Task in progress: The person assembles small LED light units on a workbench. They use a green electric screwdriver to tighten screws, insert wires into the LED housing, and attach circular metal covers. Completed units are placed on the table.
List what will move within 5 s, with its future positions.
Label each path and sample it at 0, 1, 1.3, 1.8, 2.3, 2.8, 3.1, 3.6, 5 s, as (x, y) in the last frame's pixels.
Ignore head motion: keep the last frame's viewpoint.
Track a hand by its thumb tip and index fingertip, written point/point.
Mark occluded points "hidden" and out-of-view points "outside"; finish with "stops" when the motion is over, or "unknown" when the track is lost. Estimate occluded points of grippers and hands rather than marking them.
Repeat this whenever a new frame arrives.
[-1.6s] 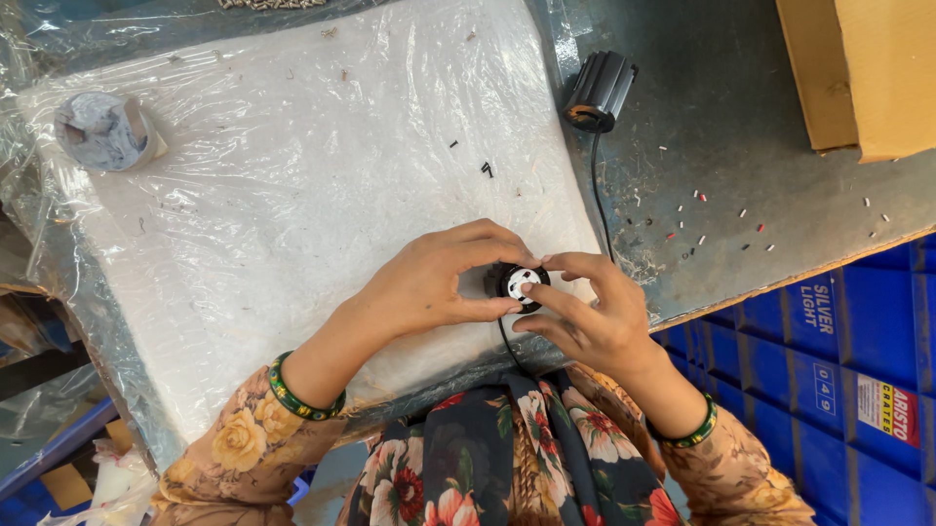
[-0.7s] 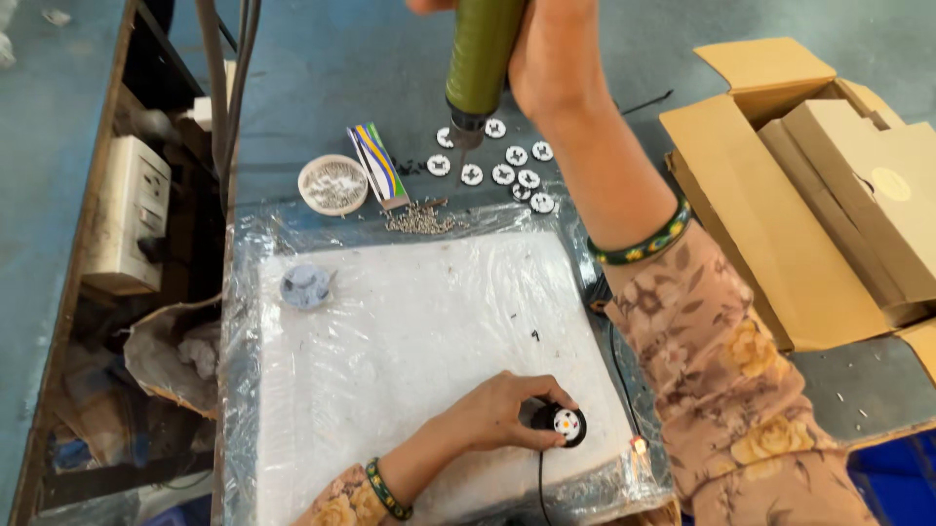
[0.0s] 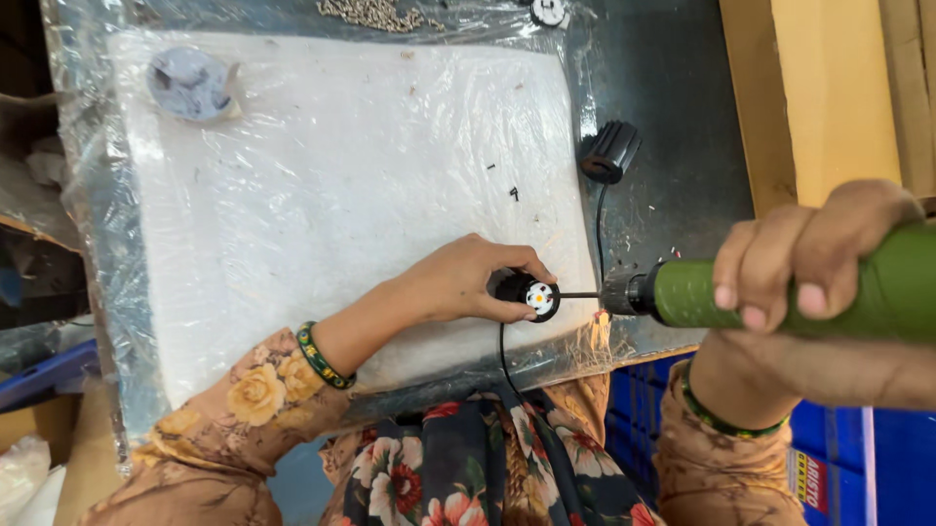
green electric screwdriver: (775, 289) (748, 282) (737, 287) (728, 280) (722, 272) (720, 273) (716, 265) (719, 264) (752, 137)
right hand: outside/(841, 287) outside/(809, 283) (877, 338)/(786, 293) (874, 278)/(771, 270) (923, 330)/(789, 237) (830, 280)/(789, 268) (913, 348)/(780, 261) outside/(768, 250) (854, 163)/(772, 144)

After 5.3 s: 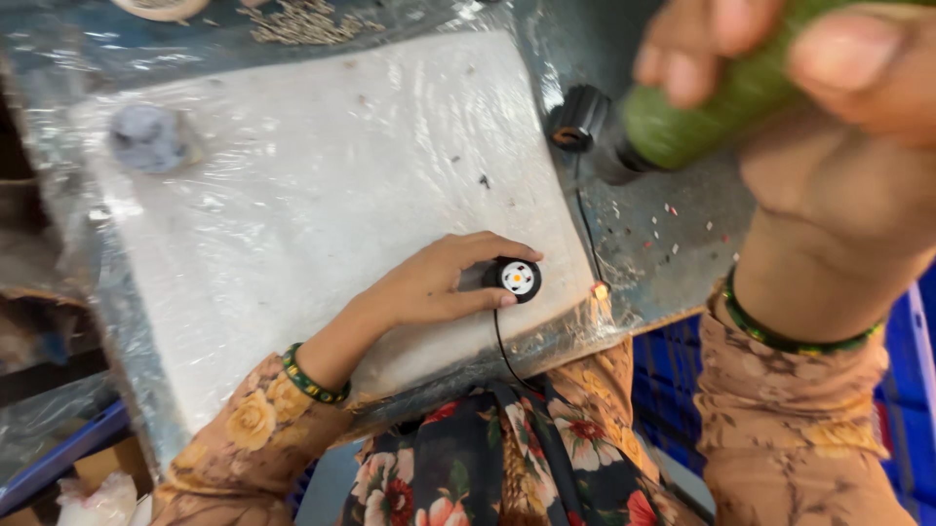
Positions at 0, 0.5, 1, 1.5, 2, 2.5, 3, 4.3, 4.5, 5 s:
green electric screwdriver: (731, 85) outside (870, 165) (856, 180) (814, 222) (761, 246) (723, 234) (799, 227) (822, 218) (822, 219)
small black screw: (455, 158) (483, 189) (516, 224) (518, 227) (537, 268) hidden hidden hidden hidden hidden
small black screw: (481, 180) (481, 180) (481, 180) (481, 180) (481, 180) (481, 180) (481, 180) (481, 180) (481, 180) (498, 204)
left hand: (508, 302)/(529, 256) (453, 150)/(445, 146) (504, 230)/(504, 223) (508, 230)/(509, 224) (518, 283)/(515, 239) (522, 286)/(521, 249) (519, 286)/(518, 251) (506, 267)/(501, 219) (482, 186)/(477, 163) (478, 159)/(469, 151)
right hand: (835, 69)/(754, 90) outside/(847, 77) outside/(815, 169) outside/(824, 163) outside/(783, 200) (887, 274)/(776, 226) (842, 243)/(737, 203) (923, 203)/(838, 199) outside/(831, 178) outside/(827, 189)

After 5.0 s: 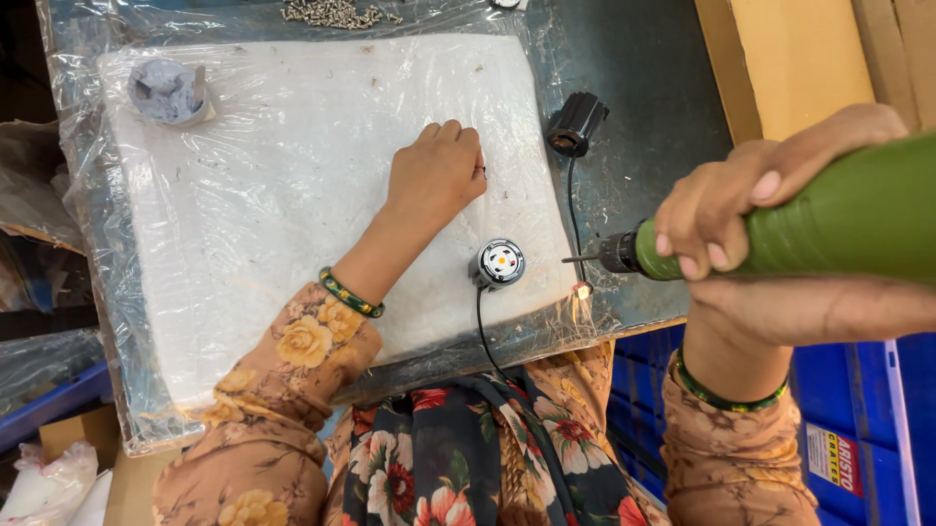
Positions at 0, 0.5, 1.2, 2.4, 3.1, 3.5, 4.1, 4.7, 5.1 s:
green electric screwdriver: (782, 231) (741, 218) (732, 223) (686, 270) (683, 272) (642, 271) (706, 270) (718, 276) (704, 272)
small black screw: (491, 203) (508, 233) (507, 240) hidden hidden hidden hidden hidden hidden
left hand: (478, 168)/(470, 160) (502, 240)/(497, 229) (502, 247)/(500, 234) (486, 302)/(521, 245) (489, 301)/(518, 251) (489, 303)/(519, 252) (489, 309)/(518, 259) stops
right hand: outside/(788, 206) (873, 211)/(811, 169) (872, 215)/(787, 170) (777, 291)/(704, 243) (849, 306)/(686, 248) (734, 245)/(640, 259) (763, 277)/(773, 295) (803, 265)/(767, 260) (789, 258)/(749, 260)

